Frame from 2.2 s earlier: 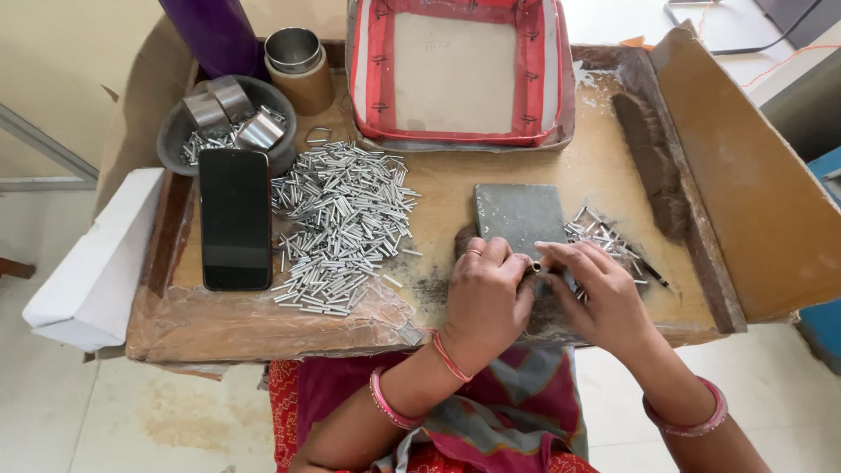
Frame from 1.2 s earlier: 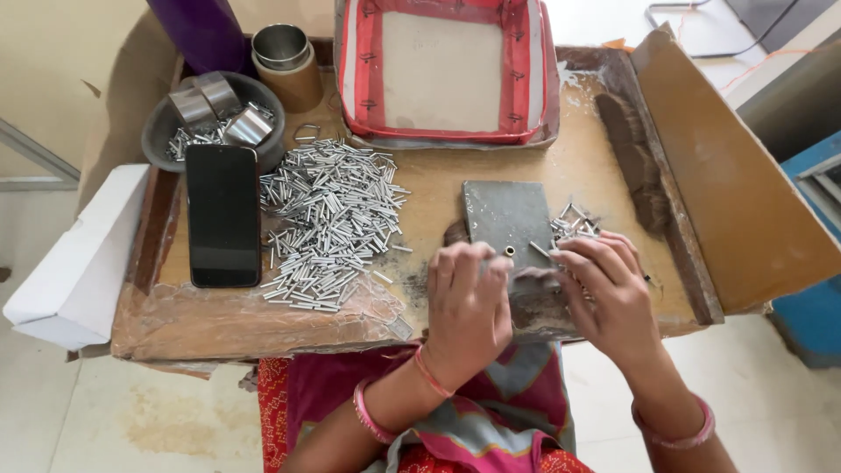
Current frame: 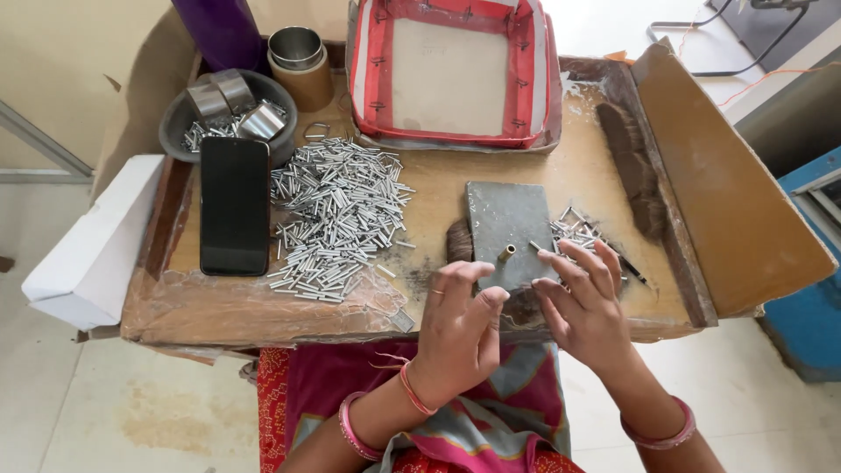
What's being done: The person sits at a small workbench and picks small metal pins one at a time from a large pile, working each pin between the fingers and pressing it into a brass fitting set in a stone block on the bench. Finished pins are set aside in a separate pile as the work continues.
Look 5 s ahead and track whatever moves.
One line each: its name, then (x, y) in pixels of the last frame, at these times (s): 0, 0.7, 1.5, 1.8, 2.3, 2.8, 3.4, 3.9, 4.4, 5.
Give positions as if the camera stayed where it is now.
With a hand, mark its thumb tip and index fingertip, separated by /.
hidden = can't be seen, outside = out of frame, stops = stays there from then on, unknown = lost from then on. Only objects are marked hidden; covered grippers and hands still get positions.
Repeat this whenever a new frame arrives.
left hand: (493, 309)/(501, 289) (519, 319)/(517, 324) (513, 273)/(505, 266) (511, 279)/(504, 263) (505, 276)/(499, 269) (508, 281)/(499, 275) (547, 315)/(540, 314) (523, 342)/(517, 334) (414, 276)/(418, 262) (516, 330)/(529, 316)
right hand: (541, 294)/(540, 285) (517, 329)/(525, 318) (532, 263)/(523, 250) (526, 273)/(526, 229) (524, 281)/(517, 249) (526, 259)/(526, 251) (569, 316)/(563, 312) (538, 342)/(540, 332) (520, 319)/(522, 313) (542, 318)/(534, 320)

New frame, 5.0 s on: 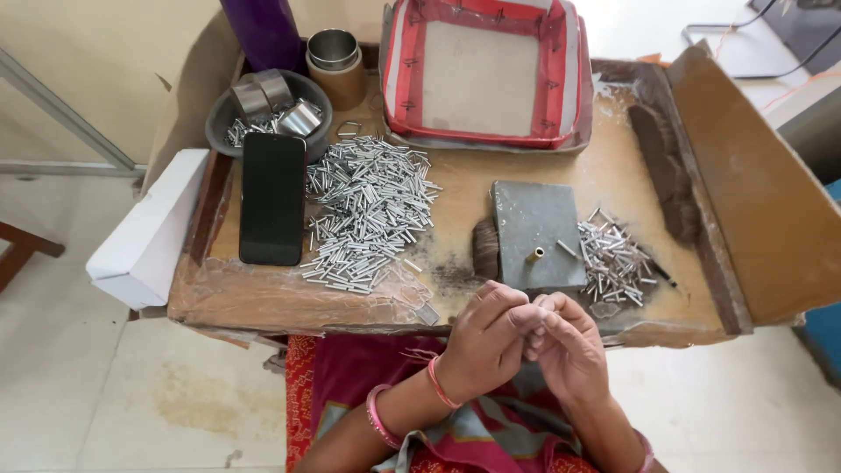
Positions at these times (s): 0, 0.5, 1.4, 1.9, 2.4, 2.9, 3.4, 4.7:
small silver metal pin: hidden (543, 327) (533, 332) (531, 330) (539, 337) (544, 345) hidden (529, 342)
left hand: (526, 322)/(540, 308) (536, 346)/(541, 330) (528, 342)/(515, 337) (528, 337)/(517, 332) (541, 341)/(526, 345) (537, 349)/(525, 350) (509, 348)/(512, 342) (531, 349)/(511, 348)
right hand: (553, 314)/(546, 316) (547, 346)/(545, 333) (541, 339)/(544, 331) (544, 337)/(542, 324) (544, 345)/(550, 333) (545, 352)/(555, 338) (527, 336)/(530, 329) (535, 349)/(541, 342)

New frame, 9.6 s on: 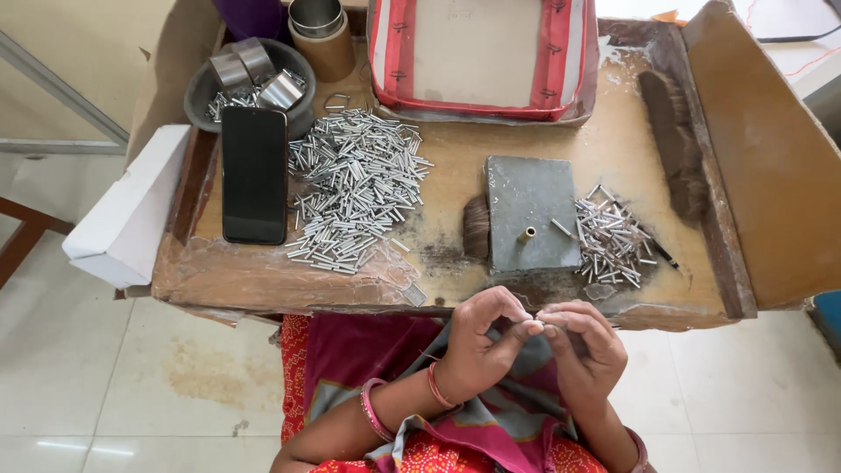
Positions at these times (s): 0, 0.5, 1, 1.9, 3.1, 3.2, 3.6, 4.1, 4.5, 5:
small silver metal pin: (535, 318) (548, 291) hidden hidden hidden hidden hidden hidden hidden hidden
left hand: (540, 327)/(522, 325) (531, 302)/(518, 295) (480, 235)/(481, 222) (461, 199)/(487, 191) (474, 262)/(471, 252) (473, 260)/(468, 248) (475, 267)/(472, 263) (473, 270)/(471, 264) (473, 273)/(472, 267) (476, 277)/(473, 272)
right hand: (547, 325)/(548, 318) (557, 289)/(562, 291) (525, 247)/(523, 217) (476, 270)/(474, 255) (512, 271)/(514, 266) (506, 298)/(507, 292) (496, 329)/(494, 311) (498, 322)/(499, 318) stops

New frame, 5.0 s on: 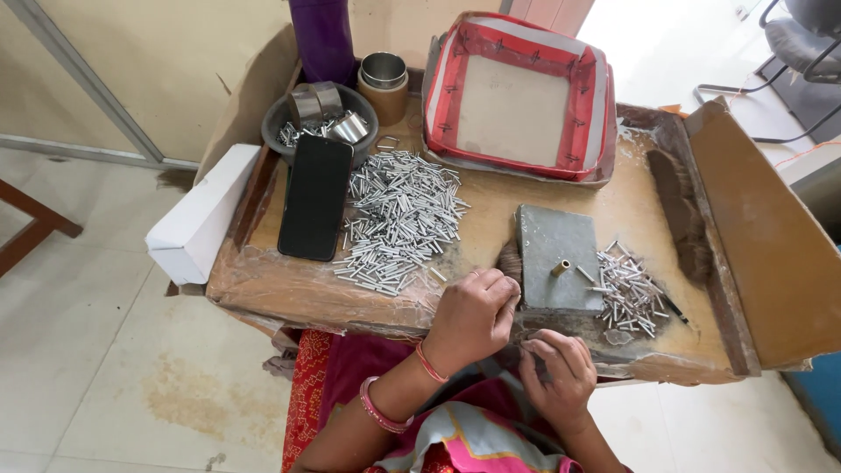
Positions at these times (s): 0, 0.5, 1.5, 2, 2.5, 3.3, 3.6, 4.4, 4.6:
left hand: (514, 301)/(511, 296) (515, 301)/(513, 296) (520, 298)/(520, 293) (524, 296)/(521, 292) (526, 297)/(525, 291) (521, 305)/(523, 298) (550, 374)/(571, 338) (553, 362)/(551, 363) (555, 360)/(551, 357)
right hand: (528, 349)/(530, 342) (528, 346)/(530, 340) (527, 344)/(532, 340) (525, 348)/(530, 342) (523, 349)/(530, 344) (544, 354)/(551, 348) (559, 370)/(555, 365) (561, 373)/(570, 361) (563, 362)/(569, 353)

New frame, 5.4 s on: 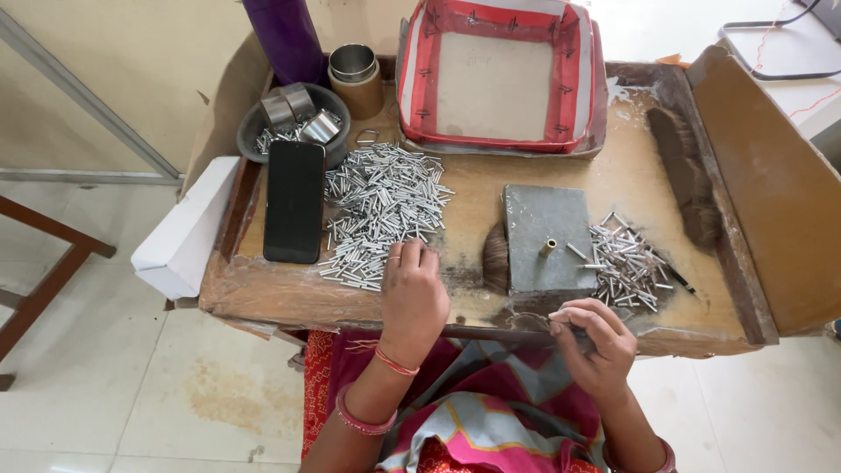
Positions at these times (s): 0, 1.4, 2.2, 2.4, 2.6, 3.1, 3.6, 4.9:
small silver metal pin: hidden hidden hidden hidden (550, 339) (552, 349) (553, 358) (551, 341)
left hand: (430, 275)/(433, 255) (440, 267)/(436, 260) (495, 311)/(503, 302) (529, 330)/(535, 327) (535, 339)/(541, 332) (535, 361)/(554, 336) (540, 372)/(560, 370) (550, 346)/(542, 338)
right hand: (554, 320)/(559, 312) (553, 321)/(558, 316) (547, 334)/(546, 328) (556, 338)/(550, 335) (559, 337)/(551, 336) (559, 349)/(549, 344) (571, 373)/(564, 361) (566, 353)/(567, 346)

